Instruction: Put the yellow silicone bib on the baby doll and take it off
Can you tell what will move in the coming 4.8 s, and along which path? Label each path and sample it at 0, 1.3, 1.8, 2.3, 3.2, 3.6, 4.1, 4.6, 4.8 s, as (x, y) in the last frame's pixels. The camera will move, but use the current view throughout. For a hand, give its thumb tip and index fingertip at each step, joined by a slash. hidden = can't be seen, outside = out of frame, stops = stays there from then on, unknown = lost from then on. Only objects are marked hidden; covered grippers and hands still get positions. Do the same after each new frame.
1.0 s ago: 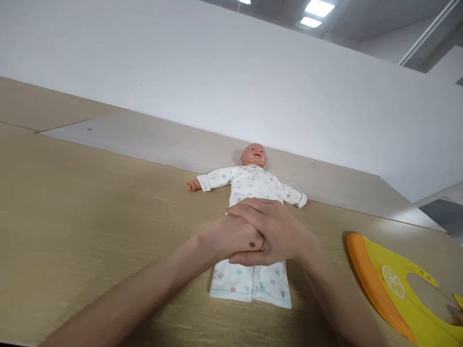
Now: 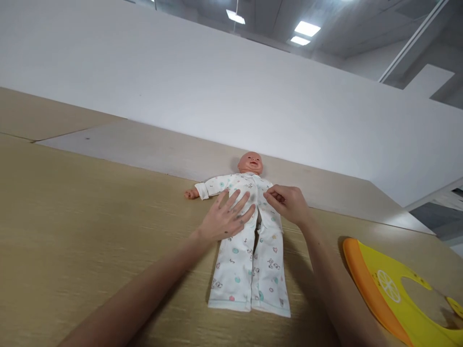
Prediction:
yellow silicone bib with orange pocket: (384, 286) (384, 286) (384, 286) (400, 259) (378, 238) (339, 218) (323, 222) (319, 222) (324, 224)
left hand: (240, 218)/(254, 208) (219, 209)/(222, 203) (222, 209)/(218, 210) (234, 205)/(231, 209) (301, 228)/(283, 219) (280, 207)/(270, 206) (273, 207)/(266, 207) unknown
right hand: (265, 194)/(269, 201) (302, 224)/(303, 230) (417, 293)/(422, 298) (347, 265)/(346, 254) (327, 231)/(334, 225) (316, 216)/(325, 215) (306, 210)/(315, 216) (305, 205)/(315, 211) (304, 208)/(315, 214)

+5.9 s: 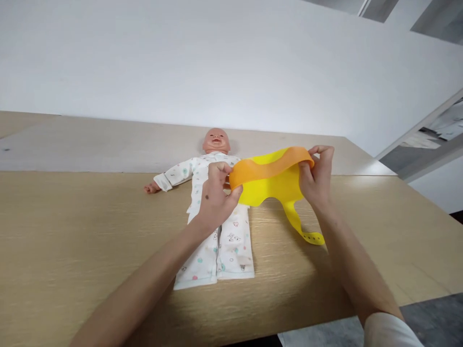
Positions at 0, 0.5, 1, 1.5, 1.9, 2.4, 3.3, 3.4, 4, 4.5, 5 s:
yellow silicone bib with orange pocket: (271, 181) (265, 183) (262, 185) (263, 188) (283, 181) (287, 190) (298, 197) (298, 197) (299, 202) (294, 200) (304, 200)
left hand: (237, 187)/(229, 172) (223, 188)/(230, 162) (245, 176)/(240, 169) (227, 183)/(233, 170) (267, 153)/(265, 163) (265, 153)/(254, 171) (267, 226)/(269, 218) (267, 222)/(268, 223) (291, 192)/(276, 184) (274, 174)/(275, 173) (286, 176)/(288, 175)
right hand: (300, 162)/(306, 152) (302, 171)/(295, 152) (295, 174)/(287, 159) (301, 171)/(293, 159) (314, 165)/(303, 151) (324, 176)/(314, 163) (306, 242)/(310, 234) (306, 240)/(308, 239) (322, 194)/(323, 200) (312, 185)/(311, 188) (323, 183)/(319, 181)

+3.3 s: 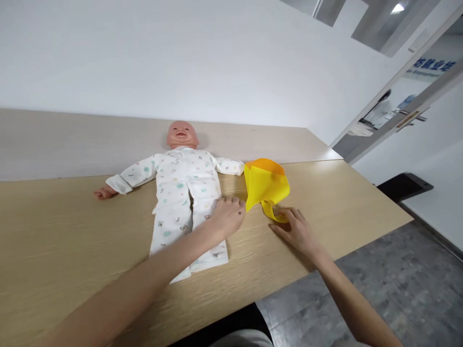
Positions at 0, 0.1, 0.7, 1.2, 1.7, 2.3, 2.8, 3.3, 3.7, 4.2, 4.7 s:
yellow silicone bib with orange pocket: (265, 185) (265, 185) (265, 189) (264, 188) (269, 187) (260, 196) (262, 201) (266, 199) (258, 199) (268, 195) (277, 198)
left hand: (239, 215)/(240, 208) (238, 211)/(240, 212) (258, 181)/(245, 175) (243, 166)/(245, 165) (251, 167)/(253, 166) (244, 175)/(249, 172) (247, 179)/(252, 176) (250, 171)/(251, 176) (245, 174)/(251, 166) (245, 182)/(252, 168) (249, 199)/(250, 197)
right hand: (274, 223)/(277, 216) (274, 221)/(276, 220) (285, 180)/(287, 185) (278, 173)/(277, 176) (284, 170)/(282, 169) (271, 169)/(270, 173) (270, 173)/(268, 176) (279, 168)/(274, 176) (277, 184)/(275, 182) (291, 172)/(288, 173) (310, 172)/(309, 172)

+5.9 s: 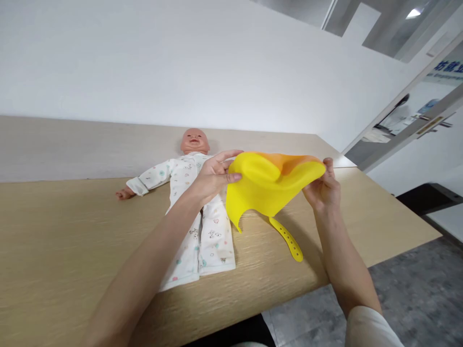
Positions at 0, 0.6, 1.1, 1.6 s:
yellow silicone bib with orange pocket: (269, 183) (261, 174) (282, 148) (284, 225)
left hand: (244, 176)/(243, 154) (237, 159)/(230, 156) (314, 201)/(307, 185) (293, 322)/(306, 300)
right hand: (317, 168)/(316, 158) (289, 169)/(289, 169) (287, 121)/(277, 121) (322, 189)/(319, 188)

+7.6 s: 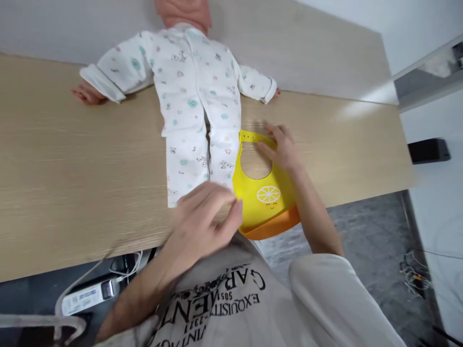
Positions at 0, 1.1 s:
right hand: (261, 143)/(265, 129) outside/(371, 45)

